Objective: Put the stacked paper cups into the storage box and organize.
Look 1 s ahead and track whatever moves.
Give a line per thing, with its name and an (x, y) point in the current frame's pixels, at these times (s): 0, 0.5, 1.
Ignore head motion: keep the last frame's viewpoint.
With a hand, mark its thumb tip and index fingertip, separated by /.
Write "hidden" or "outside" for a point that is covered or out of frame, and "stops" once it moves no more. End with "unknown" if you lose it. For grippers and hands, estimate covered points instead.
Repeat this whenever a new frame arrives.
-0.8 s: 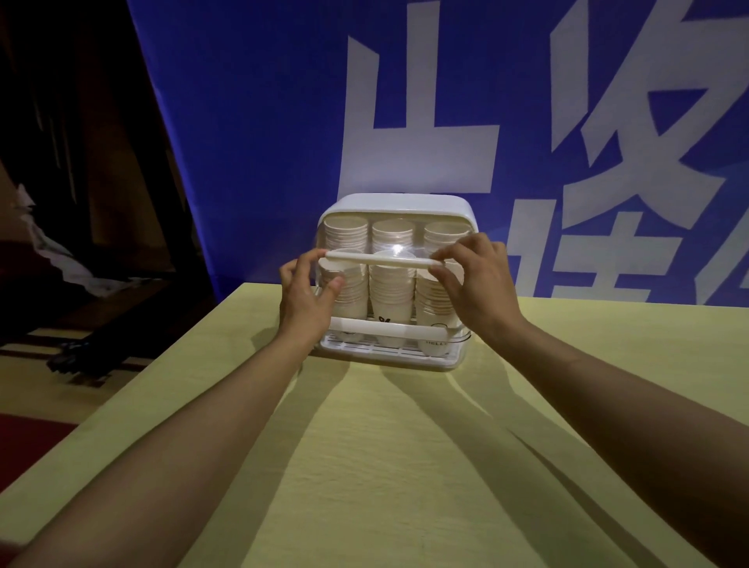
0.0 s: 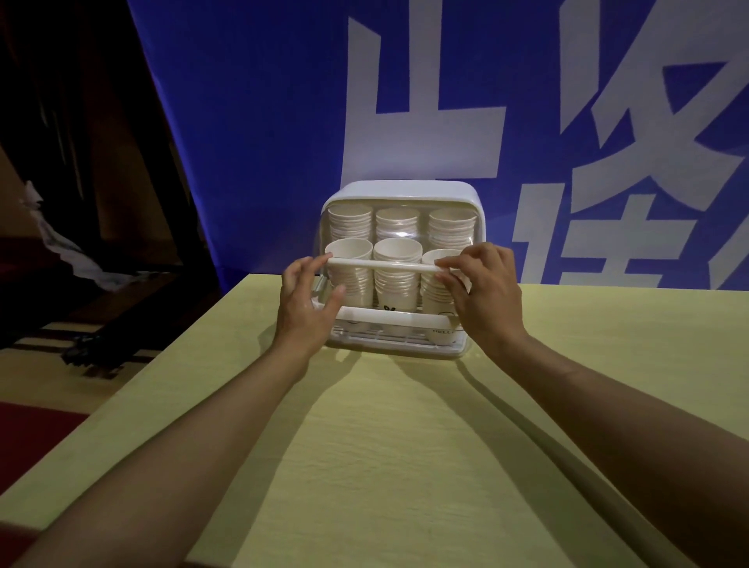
clear storage box lid with white handle: (394, 241) (395, 238) (393, 263)
left hand: (340, 286)/(328, 253) (339, 274)/(327, 253) (341, 312)/(334, 297)
right hand: (440, 272)/(441, 258) (439, 264)/(438, 252) (440, 317)/(440, 301)

